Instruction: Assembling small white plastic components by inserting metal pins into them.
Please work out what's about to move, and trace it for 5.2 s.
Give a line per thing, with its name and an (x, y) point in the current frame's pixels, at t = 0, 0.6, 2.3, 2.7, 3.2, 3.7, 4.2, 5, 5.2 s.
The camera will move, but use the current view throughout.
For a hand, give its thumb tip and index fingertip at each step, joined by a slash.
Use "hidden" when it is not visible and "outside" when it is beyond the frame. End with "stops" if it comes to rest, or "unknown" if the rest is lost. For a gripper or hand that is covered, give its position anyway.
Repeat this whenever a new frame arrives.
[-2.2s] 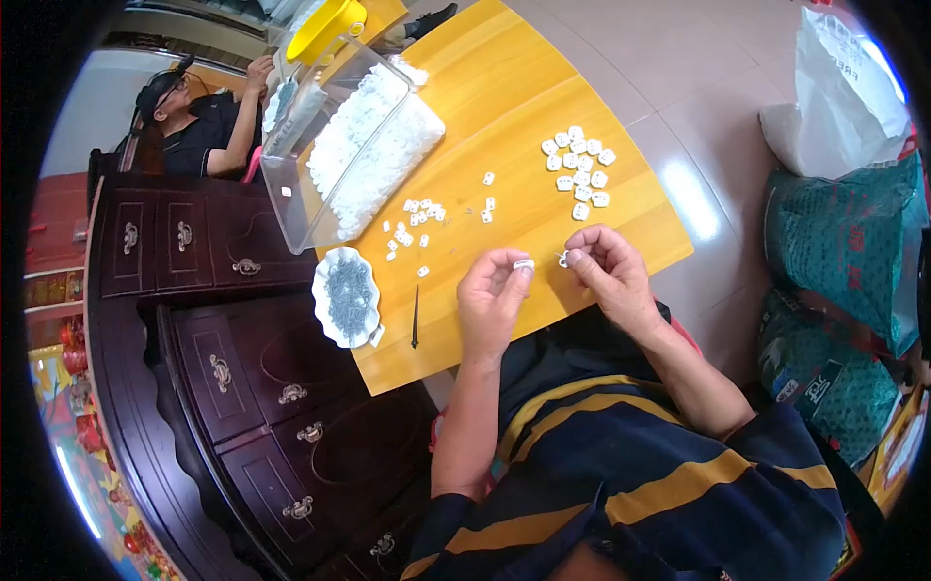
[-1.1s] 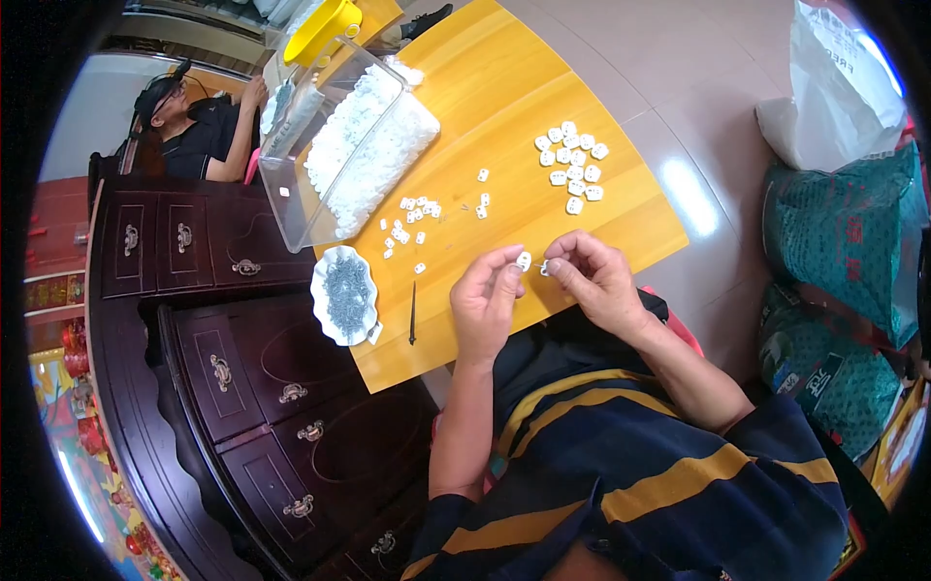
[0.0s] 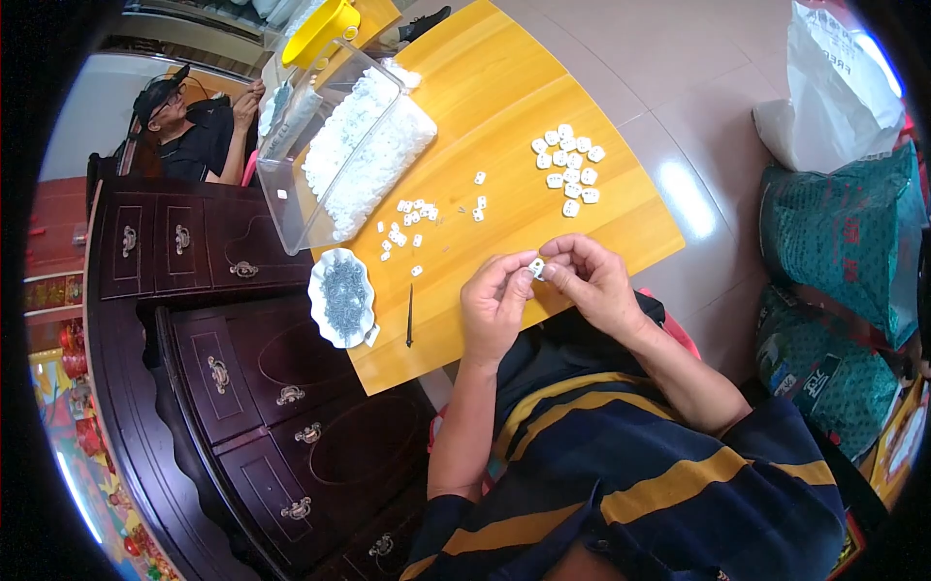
white plastic plug shell: (535, 269) (542, 266) (545, 266) (551, 255) (581, 231) hidden hidden hidden hidden
cluster of assembled white plastic pieces: (569, 163) (569, 163) (569, 163) (569, 163) (569, 163) (566, 153) (537, 112) (502, 112) (497, 109)
left hand: (528, 270)/(533, 256) (553, 281)/(546, 247) (546, 270)/(545, 252) (554, 262)/(554, 245) (584, 249)/(579, 216) (611, 198)/(610, 149) (555, 119)/(549, 91) (565, 99)/(549, 72) (550, 92)/(534, 64)
right hand: (549, 268)/(547, 254) (549, 263)/(544, 263) (558, 260)/(551, 267) (566, 252)/(558, 258) (641, 202)/(644, 177) (635, 207)/(642, 177) (622, 211)/(630, 182) (611, 219)/(617, 188) (613, 219)/(619, 188)

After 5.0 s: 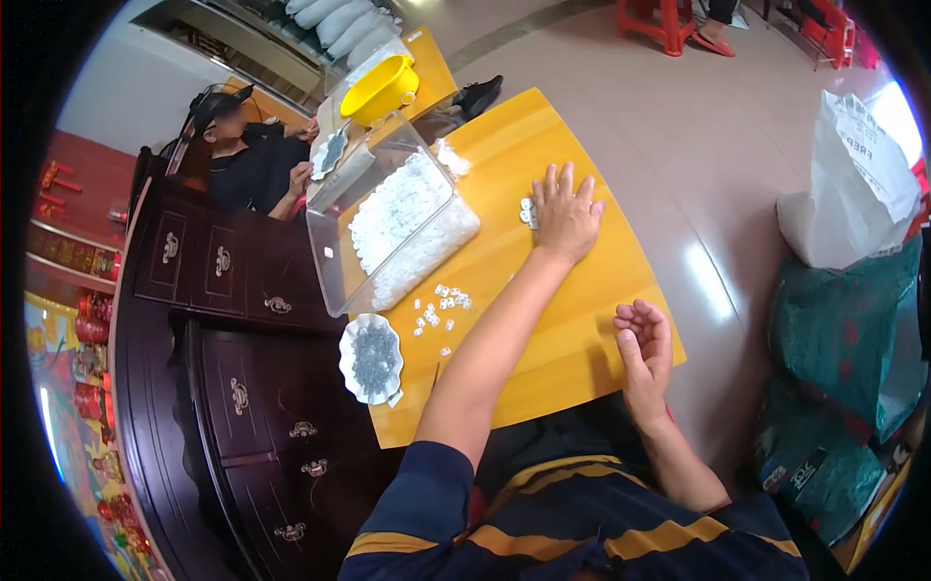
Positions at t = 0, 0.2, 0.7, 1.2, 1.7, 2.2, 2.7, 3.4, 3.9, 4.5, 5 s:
handful of white plastic shells: hidden hidden hidden hidden hidden (415, 195) (399, 191) (358, 170) (521, 283) (522, 309) (509, 316)
left hand: (600, 206)/(588, 177) (586, 199)/(575, 170) (580, 357)/(575, 332) (582, 353)/(579, 336) (589, 361)/(589, 351) (592, 366)/(591, 351) (582, 358)/(580, 352) (554, 355)/(548, 341) (517, 356)/(515, 344) (525, 343)/(500, 313) (525, 347)/(501, 317)
right hand: (623, 332)/(633, 304) (625, 332)/(635, 304) (598, 326)/(600, 302) (383, 208)/(380, 185) (434, 229)/(421, 190) (420, 204)/(416, 185) (401, 200)/(408, 179) (361, 181)/(382, 158) (516, 284)/(526, 272) (531, 311)/(527, 292) (530, 325)/(527, 299)

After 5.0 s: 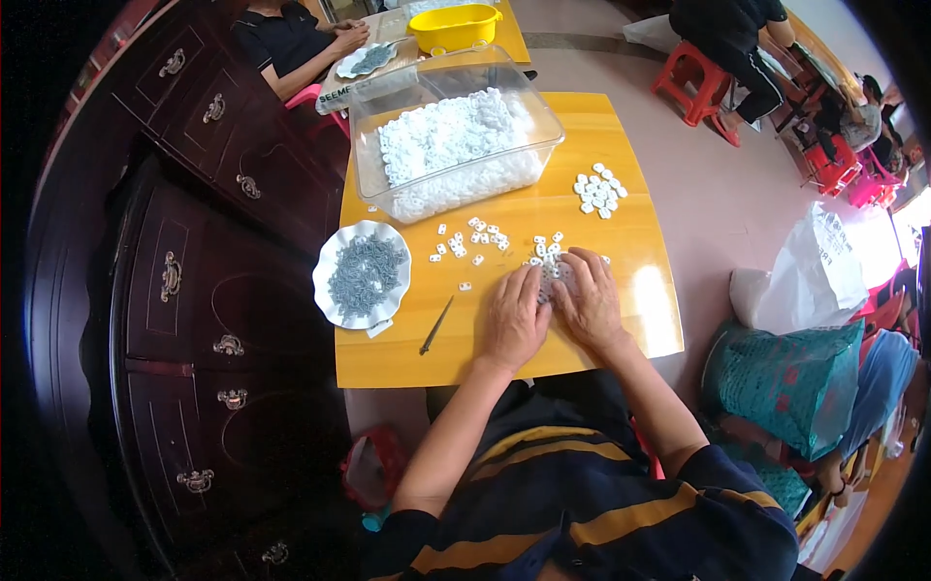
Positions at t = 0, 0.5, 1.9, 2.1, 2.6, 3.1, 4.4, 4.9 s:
left hand: (547, 305)/(537, 268) (523, 324)/(514, 286) (367, 452)/(381, 467) (373, 467)/(383, 477) (370, 468)/(373, 472) (417, 403)/(419, 404) (487, 337)/(484, 335) (473, 362)/(471, 355)
right hand: (560, 284)/(567, 258) (555, 272)/(570, 236) (588, 234)/(593, 211) (583, 233)/(587, 211) (556, 266)/(552, 243) outside (540, 317)/(541, 311) (486, 337)/(491, 334)

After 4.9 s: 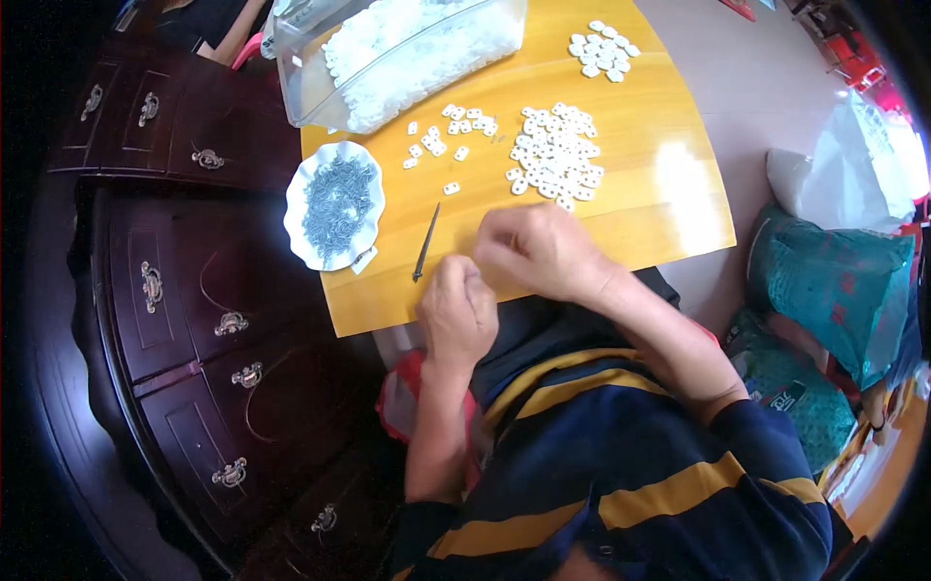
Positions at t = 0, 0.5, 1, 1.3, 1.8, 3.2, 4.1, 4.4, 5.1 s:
small white plastic insert: (451, 187) (451, 187) (451, 187) hidden hidden (592, 237) (586, 240) (573, 240) (616, 211)
left hand: (476, 279)/(473, 272) (470, 283)/(467, 274) (451, 291)/(449, 288) (461, 296)/(458, 296) (480, 284)/(479, 282) (569, 244)/(567, 242) (566, 246)/(566, 245) (564, 248)/(564, 248) (551, 224)/(542, 209)
right hand: (486, 248)/(492, 242) (475, 275)/(477, 287) (456, 245)/(460, 238) (458, 192)/(460, 180) (489, 235)/(504, 223) (591, 239)/(588, 236) (584, 242)/(580, 239) (574, 245)/(575, 242) (615, 210)/(611, 209)

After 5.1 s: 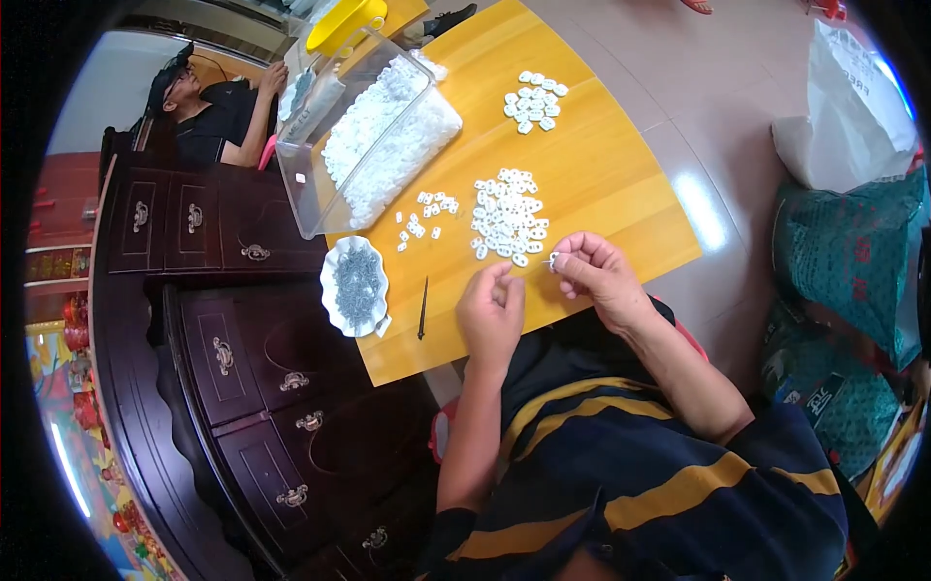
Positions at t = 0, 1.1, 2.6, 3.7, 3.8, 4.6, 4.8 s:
small white plastic insert: (554, 260) (558, 258) (550, 266) (543, 271) stops
white plastic plug shell: (519, 260) (511, 275) (506, 288) (517, 278) stops
right hand: (559, 257)/(558, 256) (562, 256)/(563, 255) (555, 264)/(555, 263) (550, 270)/(548, 266) stops

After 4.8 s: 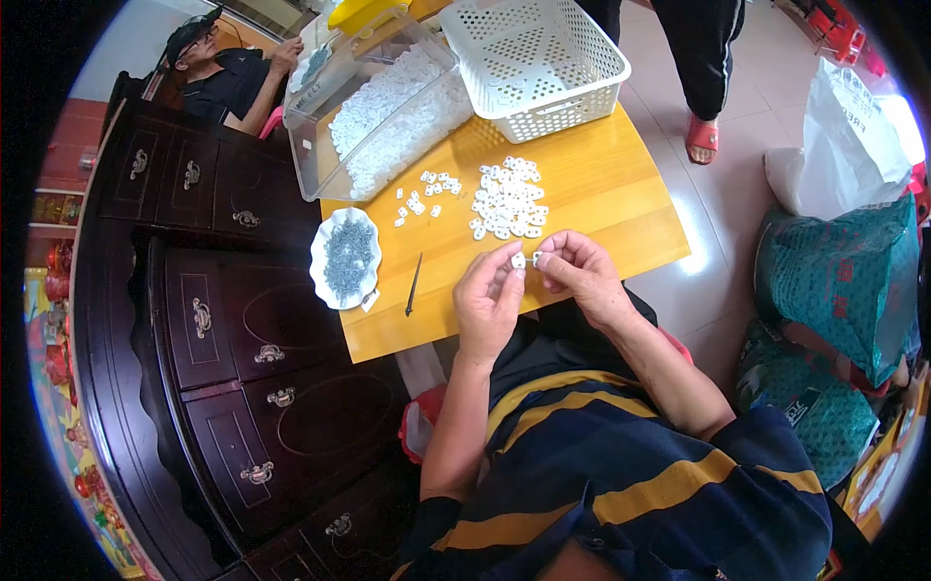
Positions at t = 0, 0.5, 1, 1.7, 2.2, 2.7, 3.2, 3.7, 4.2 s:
white plastic plug shell: (518, 260) (520, 262) (520, 261) (522, 262) (523, 262) (528, 263) stops
left hand: (519, 271)/(518, 246) (518, 272)/(519, 247) (519, 272)/(519, 248) (521, 273)/(522, 249) (523, 272)/(523, 249) (526, 270)/(529, 248) (542, 276)/(537, 242) (544, 270)/(536, 245) (544, 268)/(538, 248)

